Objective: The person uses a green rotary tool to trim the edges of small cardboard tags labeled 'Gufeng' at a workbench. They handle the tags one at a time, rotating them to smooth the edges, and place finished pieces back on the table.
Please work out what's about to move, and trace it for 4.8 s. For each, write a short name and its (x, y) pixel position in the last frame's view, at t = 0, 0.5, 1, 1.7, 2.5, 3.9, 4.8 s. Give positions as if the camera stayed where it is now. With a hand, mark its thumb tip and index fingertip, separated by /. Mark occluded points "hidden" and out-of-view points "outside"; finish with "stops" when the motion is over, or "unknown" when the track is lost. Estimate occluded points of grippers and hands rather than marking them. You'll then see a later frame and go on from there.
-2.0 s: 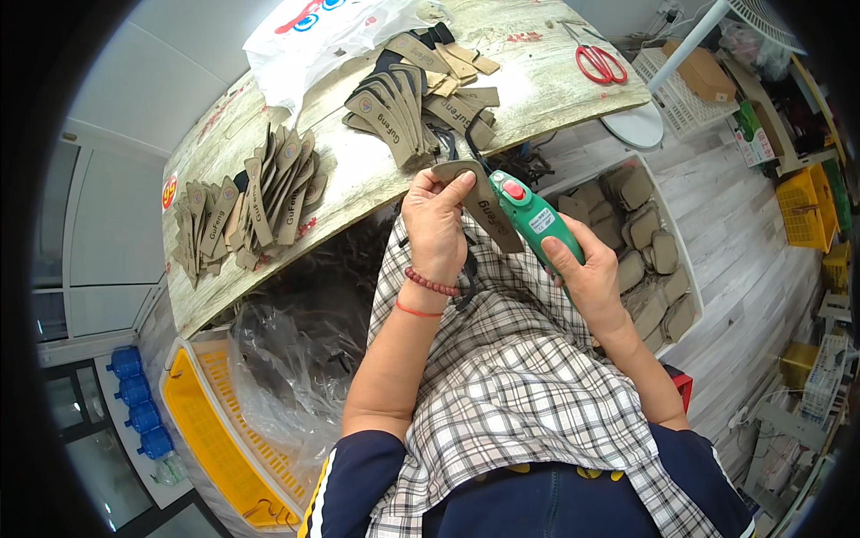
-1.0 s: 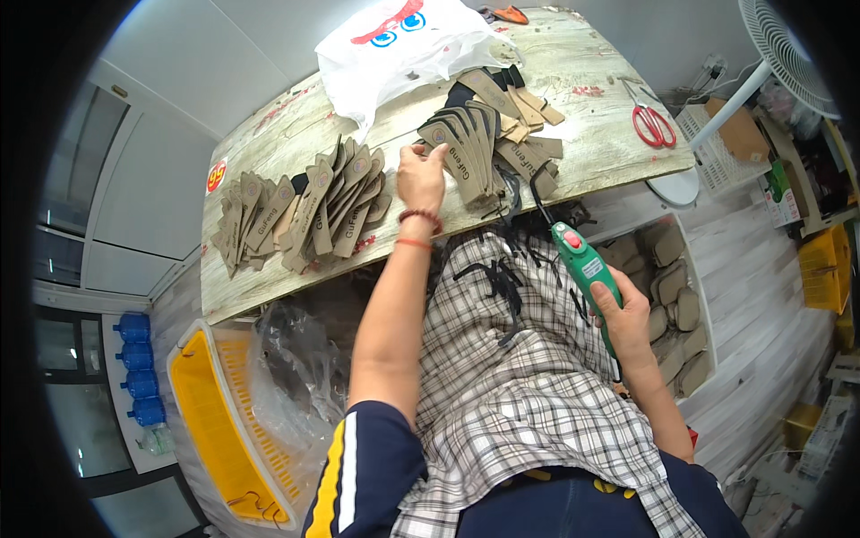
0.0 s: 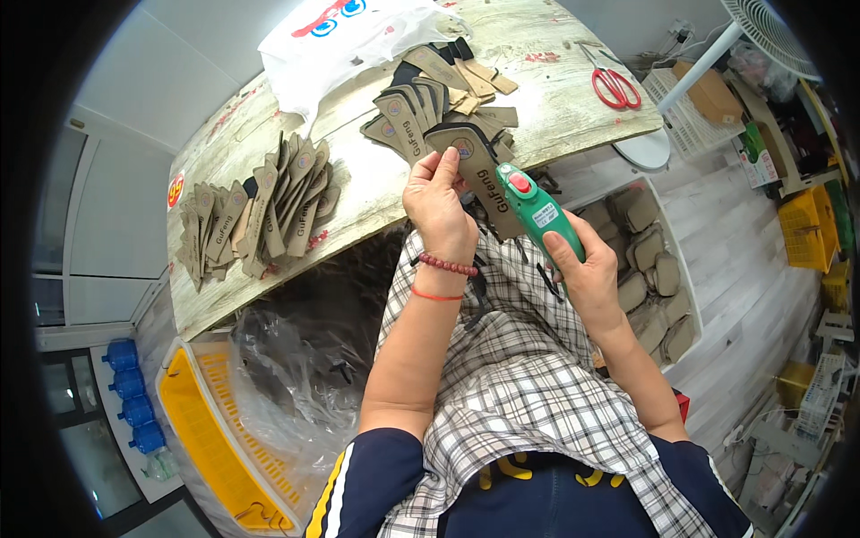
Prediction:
green rotary trimming tool: (540, 215) (550, 214) (549, 221) (557, 224) (557, 224) (560, 214) (562, 216)
brown GuFeng tag: (484, 179) (490, 207) (469, 200) (450, 195) (278, 205) stops
brown GuFeng tag: (404, 128) (404, 128) (404, 128) (404, 128) (416, 132) (487, 184) (471, 195)
left hand: (448, 149)/(445, 151) (471, 166)/(470, 165) (467, 168)/(469, 161) (471, 172)/(470, 172) (404, 110)/(381, 119) (469, 149)/(469, 146) (483, 168)/(487, 165)
right hand: (546, 235)/(549, 214) (558, 233)/(558, 214) (558, 241)/(557, 221) (568, 244)/(564, 221) (565, 240)/(563, 224) (568, 233)/(566, 212) (572, 236)/(569, 214)

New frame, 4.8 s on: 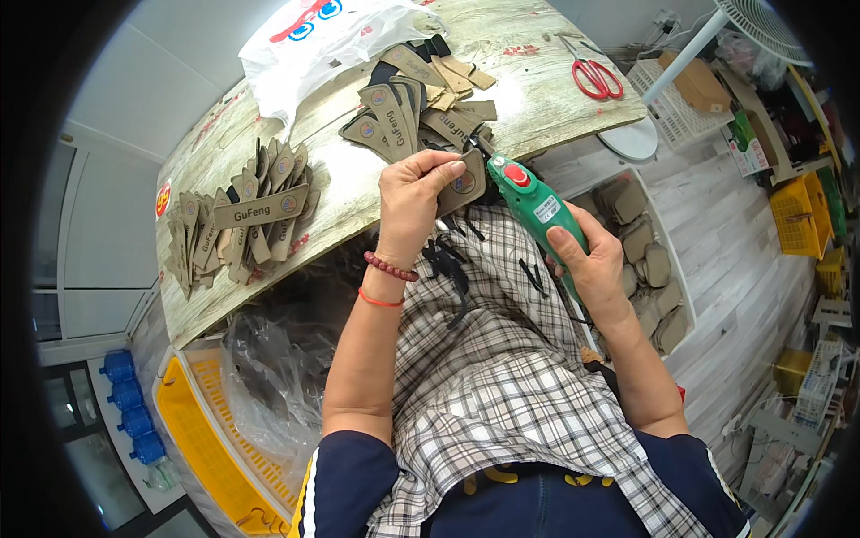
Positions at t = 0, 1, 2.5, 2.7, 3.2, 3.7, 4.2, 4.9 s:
green rotary trimming tool: (540, 210) (525, 220) (530, 211) (519, 204) (519, 202) (532, 198) (532, 208) (537, 209)
brown GuFeng tag: (447, 192) (433, 191) (275, 207) stops
brown GuFeng tag: (392, 122) (392, 122) (405, 126) (398, 120) (454, 156) (476, 179) (449, 173) (432, 176)
left hand: (459, 165)/(463, 162) (431, 159)/(431, 152) (396, 102)/(368, 111) (379, 95)/(370, 101) (417, 123)/(415, 124) (448, 145)/(447, 144) (446, 142)/(448, 136) (446, 158)/(445, 154)
right hand: (550, 231)/(549, 208) (536, 240)/(535, 220) (538, 228)/(539, 212) (529, 221)/(531, 204) (526, 219)/(530, 200) (540, 219)/(539, 200) (543, 228)/(542, 205) (547, 229)/(543, 203)

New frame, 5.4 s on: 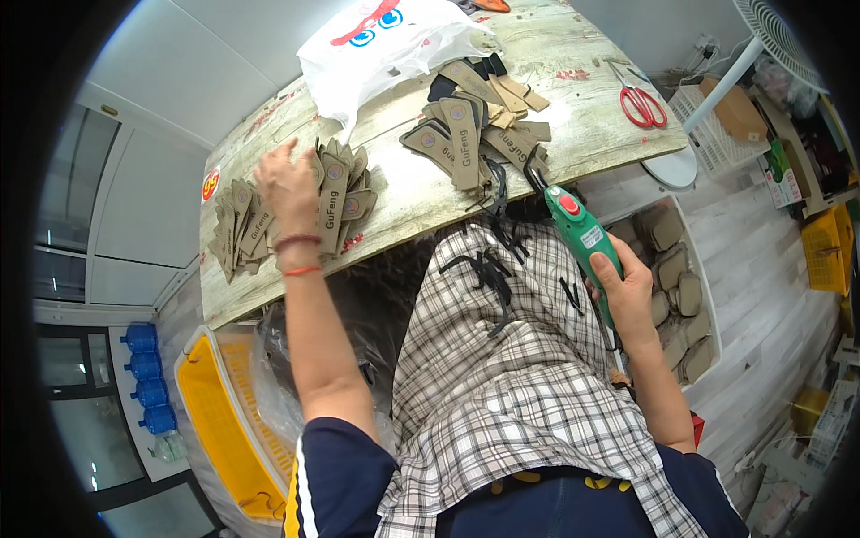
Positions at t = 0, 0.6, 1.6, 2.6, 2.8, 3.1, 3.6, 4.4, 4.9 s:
green rotary trimming tool: (586, 238) (564, 235) (572, 219) (578, 219) (582, 221) (595, 219) (586, 262) stops
brown GuFeng tag: (394, 193) (301, 202) stops
brown GuFeng tag: (437, 145) (416, 136) (524, 199) (501, 202) (493, 202) (471, 145) (475, 168) (470, 154) (471, 156)
left hand: (316, 149)/(308, 144) (401, 128)/(395, 128) (493, 158)/(491, 161) (509, 175)/(509, 173) (508, 174)/(510, 173) (427, 135)/(429, 134) (511, 199)/(505, 191) stops
right hand: (592, 253)/(591, 233) (571, 252)/(573, 232) (579, 238)/(580, 217) (587, 240)/(585, 218) (592, 239)/(590, 219) (602, 238)/(599, 219) (594, 279)/(595, 261) stops

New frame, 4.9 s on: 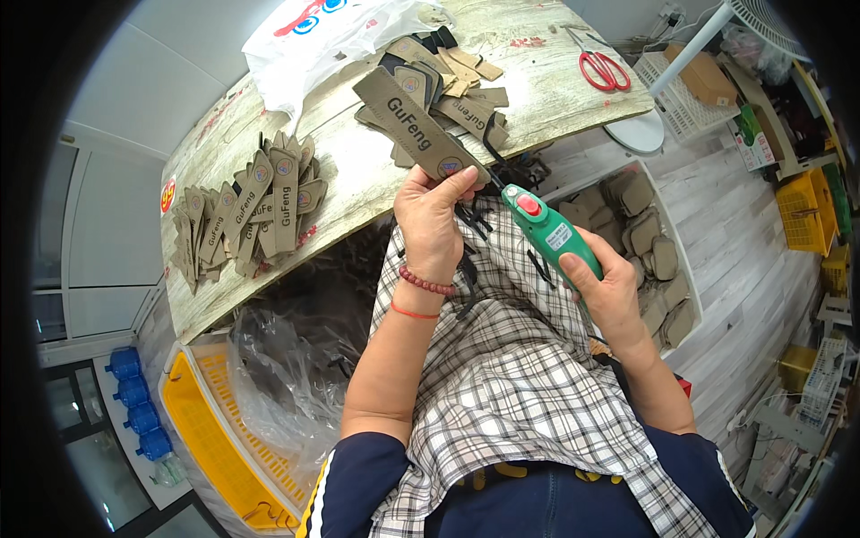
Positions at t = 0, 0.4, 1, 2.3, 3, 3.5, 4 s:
green rotary trimming tool: (552, 235) (550, 233) (552, 227) (545, 204) (534, 191) stops
brown GuFeng tag: (417, 129) (415, 132) (434, 141) (254, 189) stops
brown GuFeng tag: hidden hidden hidden (426, 92) (474, 154) (477, 178) (457, 161)
left hand: (469, 171)/(460, 163) (470, 170)/(458, 161) (482, 184)/(478, 177) (421, 96)/(403, 92) (441, 120)/(433, 124) (460, 138)/(457, 138) (450, 135)/(454, 130)
right hand: (562, 258)/(562, 236) (561, 257)/(562, 235) (562, 250)/(561, 227) (553, 220)/(553, 207) (541, 208)/(543, 192) (554, 204)/(551, 189) (551, 209)/(547, 190)

